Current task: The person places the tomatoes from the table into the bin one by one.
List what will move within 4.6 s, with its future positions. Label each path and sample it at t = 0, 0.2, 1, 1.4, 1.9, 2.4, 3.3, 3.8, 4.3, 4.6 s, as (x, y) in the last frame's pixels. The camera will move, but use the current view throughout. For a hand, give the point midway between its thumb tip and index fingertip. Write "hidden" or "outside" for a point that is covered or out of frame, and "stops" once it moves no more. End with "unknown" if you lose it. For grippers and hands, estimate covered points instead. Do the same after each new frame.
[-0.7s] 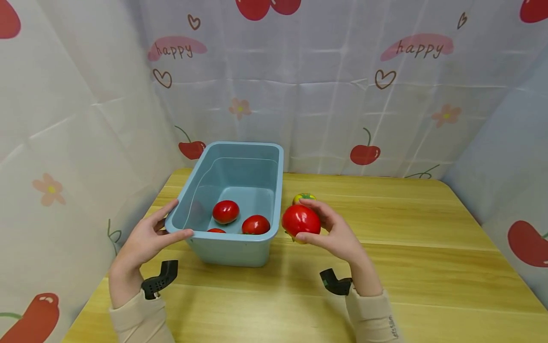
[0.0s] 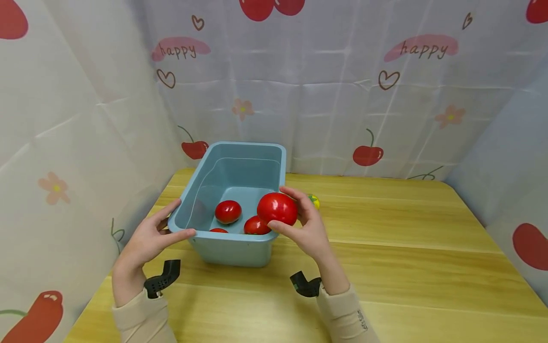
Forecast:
red and yellow tomato: (277, 210) (272, 212) (260, 217) stops
red and yellow tomato: (313, 202) (313, 202) (313, 202) (313, 202) (313, 202) (313, 202) (306, 201) (306, 203) (307, 196) (308, 191)
right hand: (278, 205) (272, 206) (291, 199) (312, 190) (320, 187) (313, 192) (309, 200) (309, 200) (311, 193) (313, 187)

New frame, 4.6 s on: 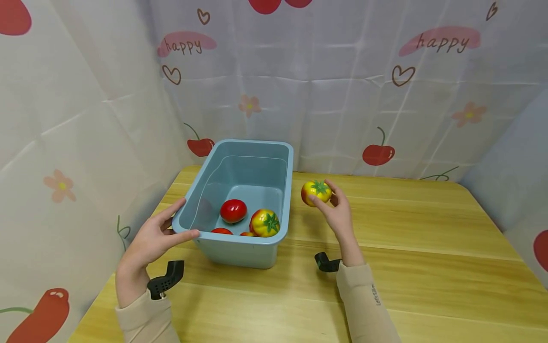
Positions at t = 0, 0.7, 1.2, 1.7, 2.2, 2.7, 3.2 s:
red and yellow tomato: (316, 193) (307, 189) (289, 199) (271, 211) (264, 218) (245, 233) (245, 233)
right hand: (321, 188) (314, 184) (297, 193) (277, 207) (267, 215) (269, 212) (273, 213)

